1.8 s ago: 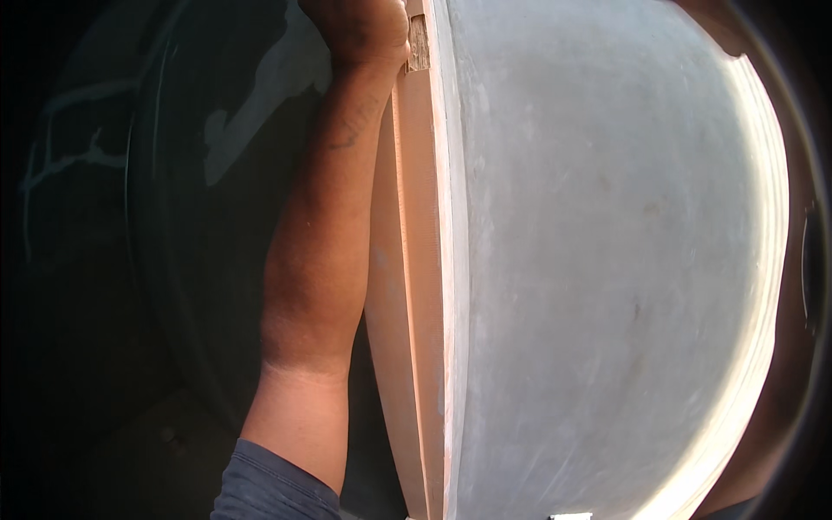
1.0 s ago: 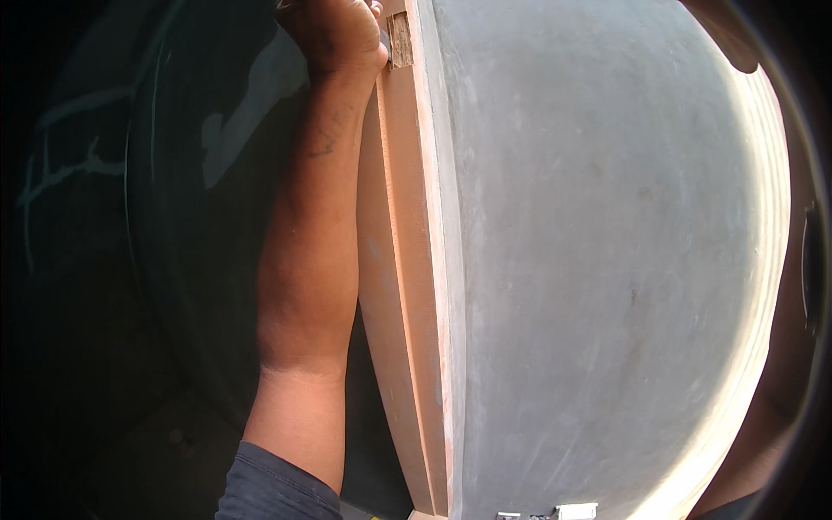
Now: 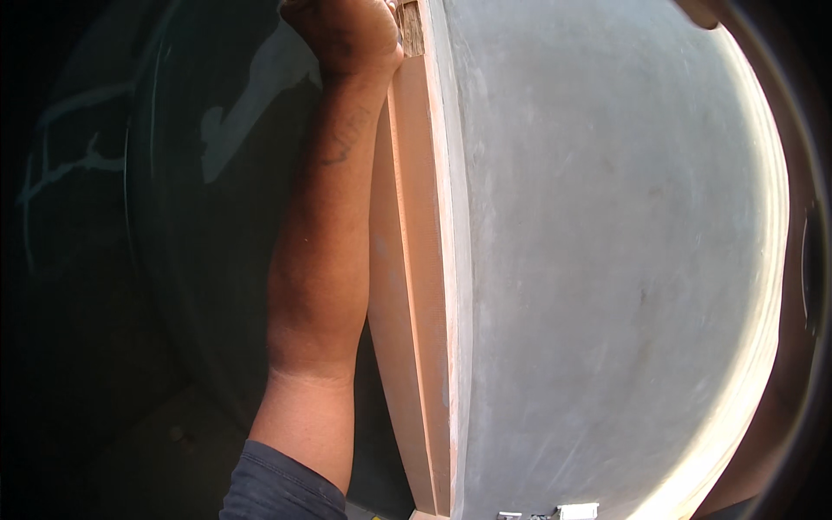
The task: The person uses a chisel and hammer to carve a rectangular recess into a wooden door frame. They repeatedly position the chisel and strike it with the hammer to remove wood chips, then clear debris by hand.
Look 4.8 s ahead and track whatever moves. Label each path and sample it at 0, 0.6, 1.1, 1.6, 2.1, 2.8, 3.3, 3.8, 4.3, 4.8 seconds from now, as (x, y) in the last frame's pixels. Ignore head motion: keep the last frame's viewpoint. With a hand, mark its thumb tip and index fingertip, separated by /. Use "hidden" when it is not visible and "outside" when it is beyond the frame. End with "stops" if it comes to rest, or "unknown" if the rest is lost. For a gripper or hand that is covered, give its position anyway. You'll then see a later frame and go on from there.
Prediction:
wide chisel with wooden handle: (338, 4) (326, 22) outside outside outside outside outside outside (293, 12) outside
left hand: outside outside/(349, 10) outside/(329, 3) outside outside outside outside outside outside/(286, 3) outside

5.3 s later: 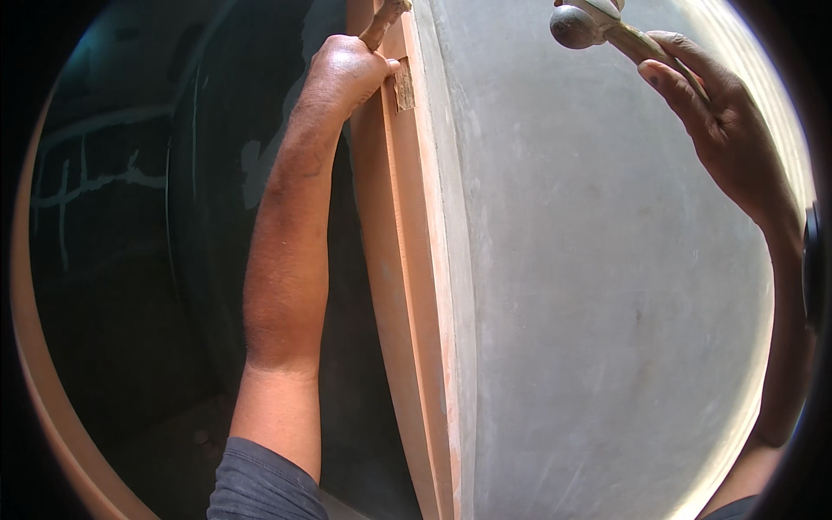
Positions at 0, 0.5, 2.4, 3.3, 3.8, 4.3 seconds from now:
wide chisel with wooden handle: (372, 39) (388, 37) hidden outside outside outside
ball-peen hammer: (643, 49) (640, 71) outside outside stops
right hand: (653, 74)/(652, 50) (646, 96)/(644, 52) outside outside stops

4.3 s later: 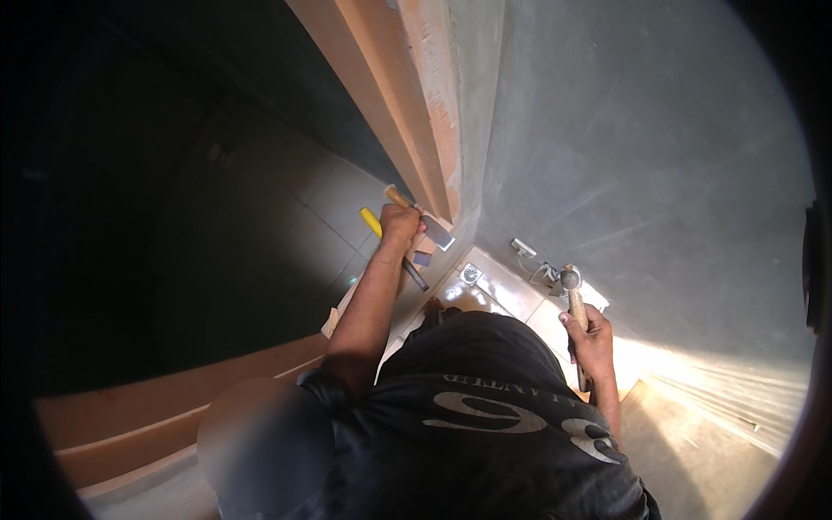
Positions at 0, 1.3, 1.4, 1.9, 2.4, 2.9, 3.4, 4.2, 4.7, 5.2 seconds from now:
ball-peen hammer: (577, 315) (576, 310) (572, 319) (562, 269) (575, 270) (600, 304) (638, 294) hidden hidden hidden
narrow chisel with yellow handle: (397, 252) (318, 194) (258, 206) hidden hidden hidden hidden hidden hidden hidden
left hand: (419, 207)/(410, 210) (323, 178)/(306, 173) (258, 175)/(255, 159) unknown
right hand: (564, 314)/(569, 320) (563, 323)/(568, 318) (560, 331)/(565, 322) (560, 304)/(561, 292) (557, 316)/(560, 303) (569, 346)/(565, 334) (609, 326)/(611, 299) unknown

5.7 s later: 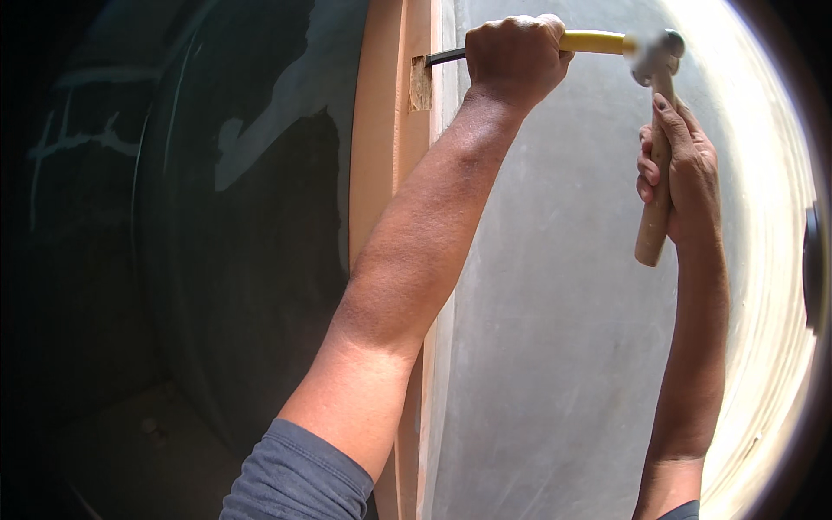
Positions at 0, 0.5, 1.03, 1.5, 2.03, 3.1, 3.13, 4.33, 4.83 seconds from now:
ball-peen hammer: (659, 140) (653, 130) (662, 139) (697, 150) (699, 156) (690, 164) (690, 165) (695, 161) (708, 172)
narrow chisel with yellow handle: (533, 44) (527, 45) (528, 50) (547, 56) (551, 52) (549, 69) (548, 69) (560, 64) (577, 81)
left hand: (570, 46)/(554, 37) (562, 45)/(548, 38) (567, 48)/(549, 42) (589, 56)/(568, 49) (591, 50)/(572, 41) (587, 68)/(567, 62) (587, 65)/(567, 59) (596, 64)/(576, 58) (622, 77)/(600, 72)
right hand: (663, 102)/(653, 94) (649, 93)/(643, 85) (659, 98)/(648, 92) (701, 120)/(687, 103) (702, 109)/(687, 95) (693, 128)/(682, 109) (694, 128)/(682, 109) (696, 122)/(686, 106) (713, 140)/(701, 120)

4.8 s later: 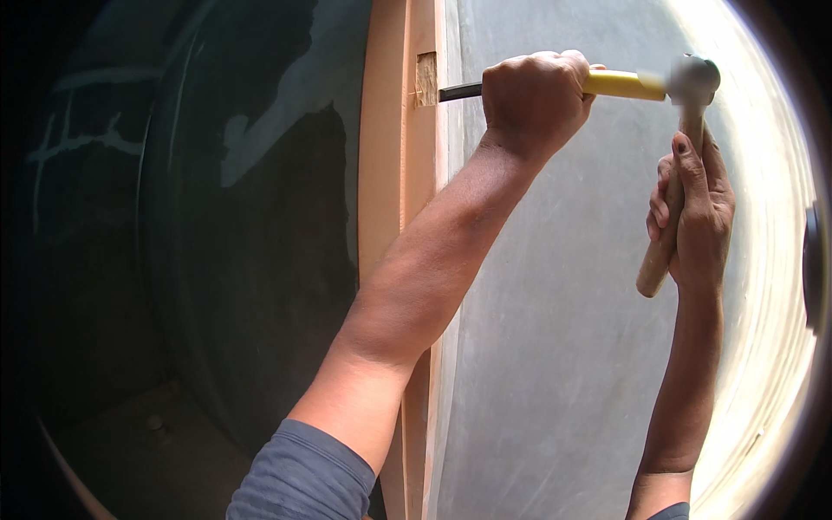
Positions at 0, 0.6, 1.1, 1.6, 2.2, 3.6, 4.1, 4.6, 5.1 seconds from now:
ball-peen hammer: (680, 169) (675, 170) (669, 170) (675, 181) (665, 178) (689, 178) (683, 166) (759, 305) (701, 491)
narrow chisel with yellow handle: (551, 84) (543, 77) (537, 80) (535, 82) (530, 85) (548, 62) (542, 67) (577, 120) (406, 65)
left hand: (596, 77)/(573, 75) (579, 69)/(560, 71) (567, 74)/(553, 76) (569, 74)/(552, 78) (562, 77)/(547, 80) (579, 54)/(564, 58) (574, 58)/(560, 62) (620, 119)/(589, 123) (431, 72)/(421, 62)
right hand: (683, 138)/(676, 117) (676, 140)/(670, 118) (662, 142)/(662, 120) (671, 146)/(670, 125) (661, 147)/(657, 125) (689, 145)/(685, 122) (683, 133)/(680, 110) (766, 310)/(760, 257) (685, 504)/(705, 462)

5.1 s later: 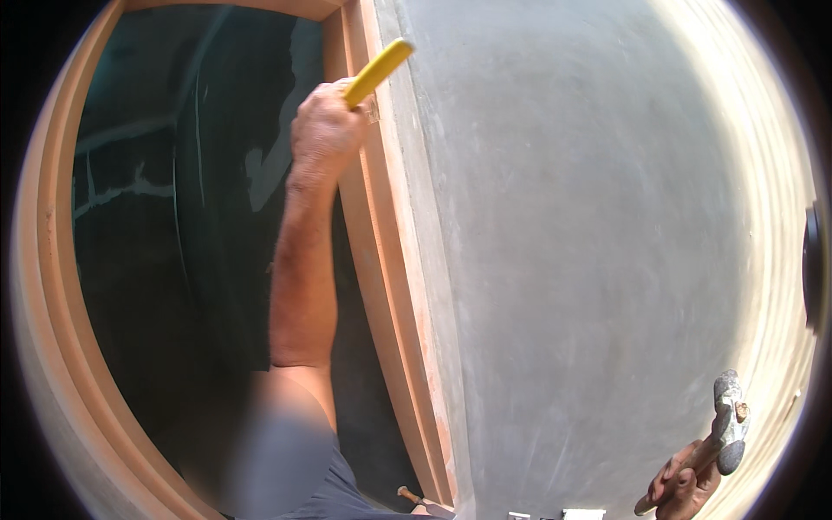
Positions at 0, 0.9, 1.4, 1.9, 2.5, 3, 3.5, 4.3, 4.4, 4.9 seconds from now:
ball-peen hammer: (702, 452) (694, 443) (692, 434) (705, 455) (703, 468) (687, 490) (687, 483) outside outside outside
narrow chisel with yellow handle: (354, 94) (359, 119) (345, 96) (384, 47) outside outside (260, 72) (212, 275) (212, 290) (235, 293)
left hand: (371, 93)/(366, 86) (372, 117)/(362, 114) (373, 97)/(361, 96) (401, 47)/(385, 48) outside outside (259, 34)/(284, 66) (198, 214)/(241, 269) (198, 220)/(242, 279) (231, 227)/(252, 295)
right hand: (683, 467)/(707, 417) (690, 453)/(704, 412) (688, 445)/(702, 402) (698, 463)/(695, 445) (696, 479)/(698, 451) (675, 504)/(681, 468) (670, 501)/(688, 450) outside outside outside

